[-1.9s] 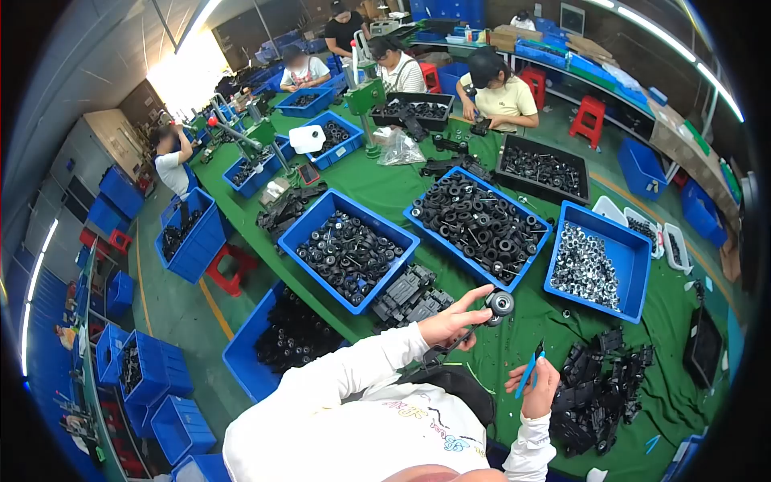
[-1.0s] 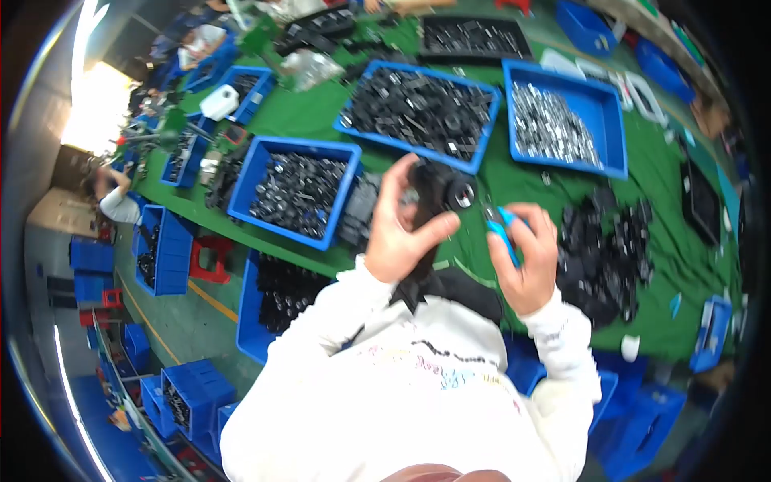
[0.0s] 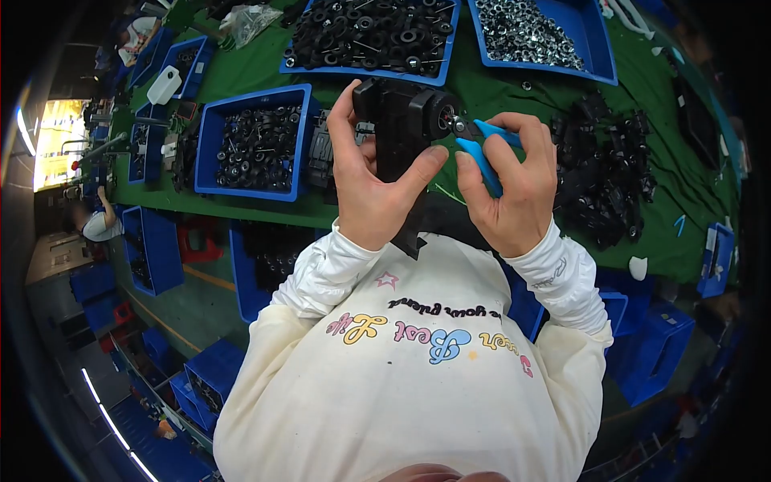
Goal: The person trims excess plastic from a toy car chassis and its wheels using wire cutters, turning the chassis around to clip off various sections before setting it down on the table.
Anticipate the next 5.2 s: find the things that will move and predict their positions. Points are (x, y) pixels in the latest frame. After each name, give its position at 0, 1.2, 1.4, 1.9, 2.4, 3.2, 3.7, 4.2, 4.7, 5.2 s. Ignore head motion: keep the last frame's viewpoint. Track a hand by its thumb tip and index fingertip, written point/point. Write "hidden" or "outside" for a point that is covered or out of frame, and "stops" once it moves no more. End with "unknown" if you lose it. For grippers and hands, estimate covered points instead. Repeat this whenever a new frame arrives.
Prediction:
black toy car chassis: (404, 157) (419, 162) (419, 163) (413, 162) (420, 178) (413, 184) (470, 183) (493, 166) (485, 155) (481, 148)
blue-handled wire cutters: (484, 145) (500, 150) (500, 153) (498, 178) (496, 179) (497, 181) (549, 138) (565, 163) (566, 180) (561, 135)
black rubber toy tire: (363, 99) (376, 109) (380, 109) (386, 102) (405, 108) (451, 108) (476, 109) (463, 131) (444, 132) (453, 112)
left hand: (445, 152)/(364, 82) (462, 163)/(377, 93) (460, 158)/(383, 93) (450, 151)/(390, 89) (453, 152)/(413, 94) (432, 129)/(457, 122) (471, 132)/(463, 118) (488, 136)/(454, 135) (441, 91)/(456, 141) (477, 124)/(455, 98)
right hand: (463, 162)/(487, 160) (476, 160)/(514, 142) (476, 159)/(507, 148) (502, 150)/(486, 203) (509, 163)/(485, 191) (515, 143)/(483, 188) (512, 124)/(529, 124) (513, 141)/(540, 140) (491, 147)/(538, 158) (516, 122)/(541, 122)

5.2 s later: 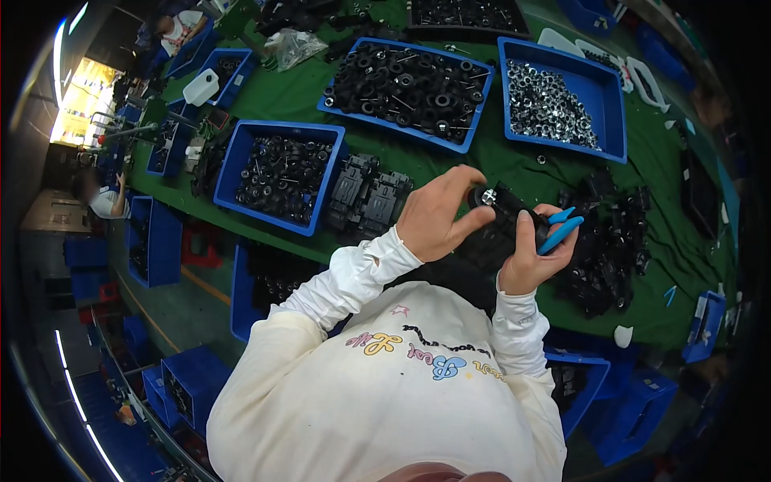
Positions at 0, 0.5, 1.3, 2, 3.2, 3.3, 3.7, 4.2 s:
black toy car chassis: (494, 229) (498, 216) (514, 209) (518, 223) (519, 242) (519, 244) (535, 228) (539, 229)
blue-handled wire cutters: (561, 225) (570, 197) (570, 182) (569, 185) (552, 179) (551, 177) (589, 204) (578, 262)
black rubber toy tire: (476, 195) (498, 176) (502, 169) (506, 188) (499, 200) (500, 203) (504, 211) (505, 213)
left hand: (494, 209)/(479, 183) (516, 191)/(498, 169) (517, 183)/(497, 165) (508, 210)/(515, 172) (501, 219)/(491, 192) (499, 227)/(493, 196) (520, 191)/(495, 228) (516, 179)/(503, 232)
right hand: (527, 210)/(547, 213) (546, 185)/(558, 187) (544, 174)/(555, 181) (549, 191)/(553, 187) (546, 188)/(546, 184) (544, 190)/(543, 187) (556, 211)/(575, 211) (541, 231)/(576, 246)

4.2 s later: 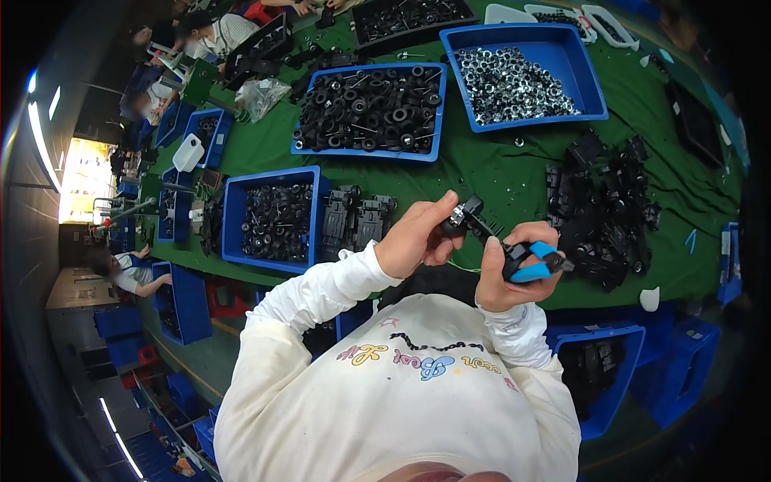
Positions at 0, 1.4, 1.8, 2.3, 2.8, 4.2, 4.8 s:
black toy car chassis: (488, 235) (493, 231) (500, 227) (438, 247) (386, 297) (375, 340) (374, 341)
blue-handled wire cutters: (537, 261) (558, 206) (557, 193) (529, 197) (486, 262) (475, 308) (464, 310)
left hand: (453, 190)/(457, 245) (382, 97)/(366, 89) (397, 92)/(393, 86) (436, 220)/(448, 176) (389, 241)/(433, 220) (418, 316)/(442, 286) (423, 320)/(441, 297)
right hand: (488, 238)/(531, 245) (527, 199)/(543, 204) (542, 198)/(544, 189) (531, 187)/(520, 195) (490, 269)/(494, 279) (485, 319)/(499, 322) (474, 320)/(501, 333)

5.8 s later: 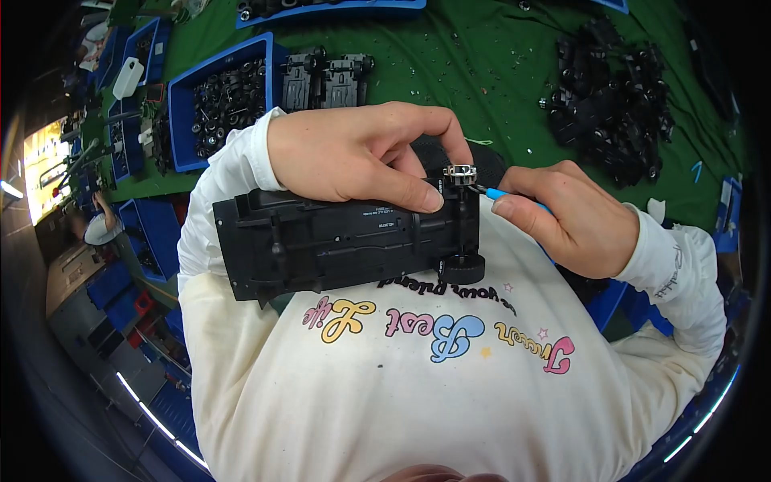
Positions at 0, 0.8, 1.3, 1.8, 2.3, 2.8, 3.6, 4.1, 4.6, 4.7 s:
black toy car chassis: (352, 239) (348, 232) (340, 263) (341, 273) (339, 277) (340, 281) (342, 292) (344, 299) stops
blue-handled wire cutters: (496, 195) (501, 205) (485, 228) (484, 228) (480, 227) (483, 231) (487, 241) (488, 246) (492, 250) (493, 250)
left hand: (437, 206)/(460, 171) (437, 180)/(474, 170) (445, 199)/(478, 214) (436, 201)/(469, 212) (441, 199)/(468, 214) (448, 208)/(473, 215) (453, 223)/(476, 228) (452, 226)/(471, 226) stops
right hand: (497, 204)/(531, 221) (507, 217)/(516, 228) (501, 232)/(512, 255) (501, 232)/(514, 257) (497, 229)/(526, 256) (501, 233)/(532, 257) (503, 245)/(540, 261) (491, 259)/(525, 269) (494, 267)/(530, 269) (496, 267)/(531, 269)

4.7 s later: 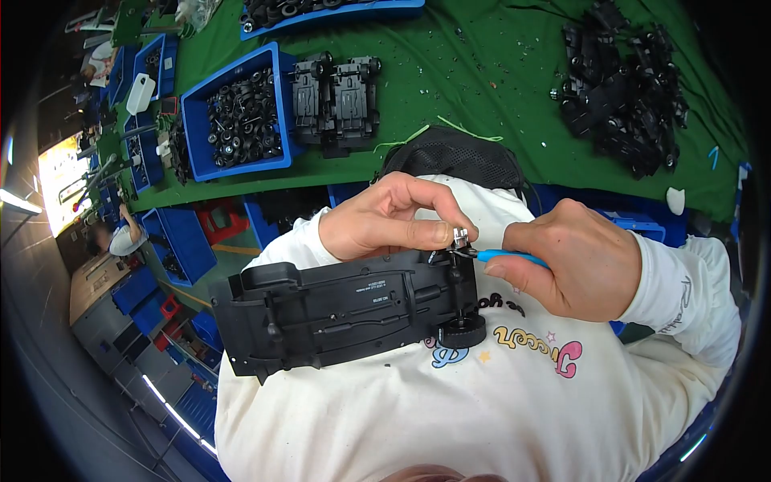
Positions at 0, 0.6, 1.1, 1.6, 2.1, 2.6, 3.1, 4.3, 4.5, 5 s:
black toy car chassis: (347, 306) (347, 312) (342, 338) (344, 283) (362, 240) (347, 260) (348, 258) (344, 261) stops
blue-handled wire cutters: (494, 255) (493, 248) (498, 247) (533, 213) (494, 182) (494, 176) (512, 242) (477, 228) (471, 228) (472, 232)
left hand: (454, 237)/(469, 236) (440, 228)/(480, 230) (428, 232)/(469, 227) (380, 178)/(433, 154) (418, 174)/(449, 163) (428, 210)/(446, 197) (430, 213)/(454, 208) (441, 214)/(451, 215) (438, 218)/(449, 216) (440, 222)/(451, 219)
right hand: (495, 274)/(535, 273) (506, 256)/(542, 256) (512, 254)/(555, 260) (513, 262)/(534, 254) (461, 267)/(465, 207) (462, 239)/(468, 199) (515, 278)/(542, 264) (484, 249)/(521, 261) (479, 243)/(519, 256) (478, 238)/(527, 251)

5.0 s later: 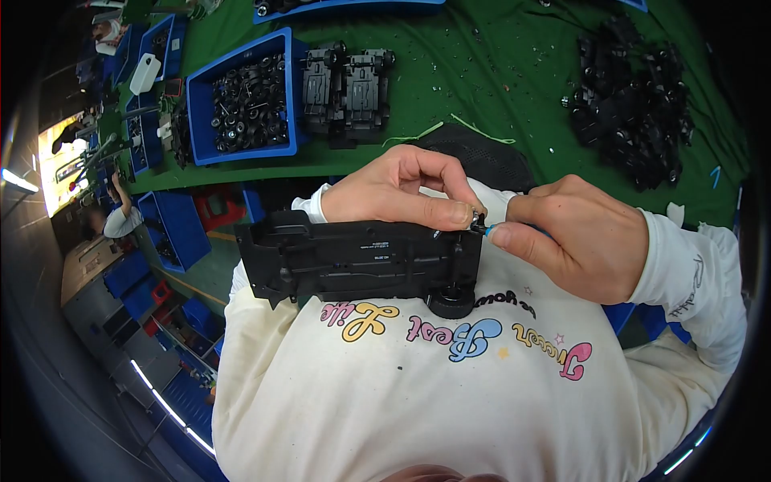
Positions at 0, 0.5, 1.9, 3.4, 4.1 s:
black toy car chassis: (364, 259) (361, 257) (365, 198) (410, 197) (413, 203)
blue-handled wire cutters: (494, 230) (503, 234) (517, 164) (519, 118) (525, 139)
left hand: (466, 217)/(475, 216) (466, 217)/(471, 217) (372, 96)/(423, 79) (458, 107)/(467, 66) (468, 114)/(475, 80)
right hand: (502, 237)/(544, 252) (497, 252)/(536, 248) (543, 167)/(536, 194) (532, 132)/(540, 108) (511, 156)/(523, 128)

